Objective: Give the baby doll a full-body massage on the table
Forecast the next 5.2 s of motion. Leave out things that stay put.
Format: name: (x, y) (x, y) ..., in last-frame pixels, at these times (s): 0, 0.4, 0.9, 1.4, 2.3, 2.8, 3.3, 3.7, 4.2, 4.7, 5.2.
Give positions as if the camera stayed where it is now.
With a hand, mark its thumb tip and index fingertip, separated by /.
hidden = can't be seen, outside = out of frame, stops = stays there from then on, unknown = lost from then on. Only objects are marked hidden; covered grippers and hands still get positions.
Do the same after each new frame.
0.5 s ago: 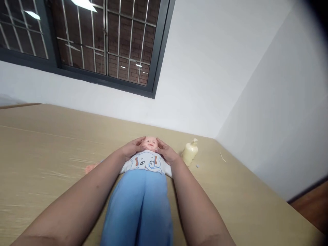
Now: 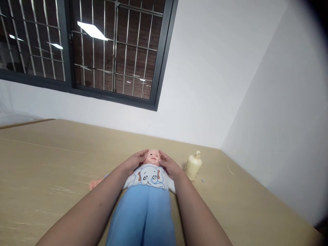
baby doll in white shirt and blue pants: (150, 189) (149, 187) (149, 187) (150, 187) (149, 187) (149, 188) (148, 189) (145, 187) (150, 200) stops
left hand: (149, 157)/(150, 150) (153, 163)/(150, 150) (149, 159)/(151, 151) (152, 164)/(152, 151) (153, 164)/(152, 150) (149, 159)/(151, 150) (148, 154)/(150, 151) (151, 151)/(151, 152) (183, 144)/(185, 153) (188, 147)/(197, 156) (153, 136)/(166, 142)
right hand: (159, 160)/(159, 151) (152, 166)/(160, 150) (158, 163)/(159, 151) (153, 165)/(159, 150) (152, 165)/(159, 150) (159, 162)/(158, 151) (158, 157)/(158, 152) (161, 153)/(159, 151) (202, 149)/(197, 146) (202, 155)/(196, 150) (158, 159)/(155, 143)

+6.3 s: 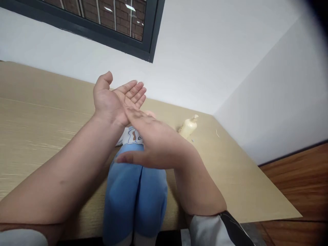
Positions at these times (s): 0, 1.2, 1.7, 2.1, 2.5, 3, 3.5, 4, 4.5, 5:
baby doll in white shirt and blue pants: (133, 147) (133, 147) (133, 147) (133, 147) (133, 147) (133, 147) (133, 147) (137, 153) (138, 151) (143, 151)
left hand: (112, 73)/(134, 76) (118, 73)/(139, 79) (125, 76)/(145, 86) (110, 67)/(134, 75) (118, 69)/(143, 79) (101, 59)/(130, 63) (118, 69)/(145, 76) (138, 128)/(142, 124) (137, 136)/(140, 127) (139, 137)/(142, 128)
right hand: (114, 159)/(119, 107) (120, 149)/(128, 101) (113, 157)/(122, 94) (115, 145)/(126, 97) (107, 161)/(121, 92) (94, 175)/(114, 90) (115, 126)/(129, 86) (141, 151)/(137, 134) (131, 161)/(134, 134) (152, 146)/(156, 130)

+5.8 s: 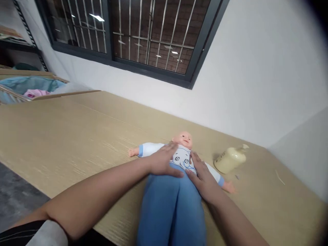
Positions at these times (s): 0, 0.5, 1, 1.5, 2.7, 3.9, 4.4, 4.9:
right hand: (186, 170)/(191, 152) (168, 195)/(167, 164) (190, 166)/(187, 153) (195, 171)/(192, 153) (161, 186)/(170, 151) unknown

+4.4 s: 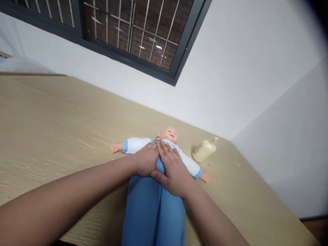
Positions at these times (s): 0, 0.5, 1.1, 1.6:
right hand: (151, 175)/(157, 145) (174, 162)/(174, 144) (175, 163)/(177, 148) (187, 172)/(186, 157)

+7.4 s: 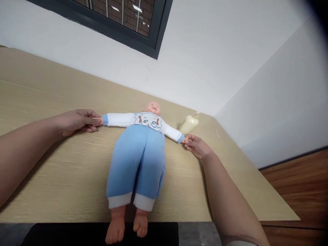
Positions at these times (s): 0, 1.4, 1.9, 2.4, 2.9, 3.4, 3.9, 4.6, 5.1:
baby doll in white shirt and blue pants: (146, 134) (146, 134) (145, 133) (144, 132) (144, 141) stops
right hand: (185, 141)/(185, 139) (185, 137)/(185, 137) (185, 133)/(186, 132) (176, 130)/(177, 125) (150, 154)/(152, 133) (178, 133)/(179, 125) (181, 132)/(181, 126) (159, 153)/(150, 135) (181, 130)/(179, 129)

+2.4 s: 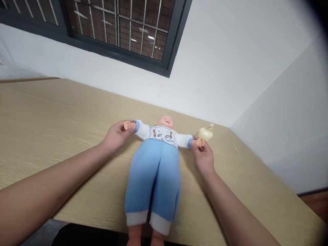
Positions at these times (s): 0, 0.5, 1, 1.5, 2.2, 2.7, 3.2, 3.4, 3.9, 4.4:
baby doll in white shirt and blue pants: (160, 145) (160, 153) (159, 153) (158, 152) (160, 154) (159, 151) stops
left hand: (140, 127)/(140, 124) (155, 165)/(159, 139) (139, 133)/(137, 126) (137, 130)/(132, 125) (150, 150)/(157, 142) (132, 128)/(132, 128) (149, 151)/(150, 129) (151, 158)/(156, 136) (133, 127)/(132, 127) (142, 140)/(142, 127)
right hand: (191, 143)/(192, 139) (166, 167)/(168, 146) (193, 146)/(193, 138) (196, 146)/(195, 139) (174, 166)/(166, 148) (195, 143)/(193, 142) (178, 156)/(185, 141) (168, 166)/(170, 147) (196, 141)/(190, 141) (184, 149)/(188, 137)

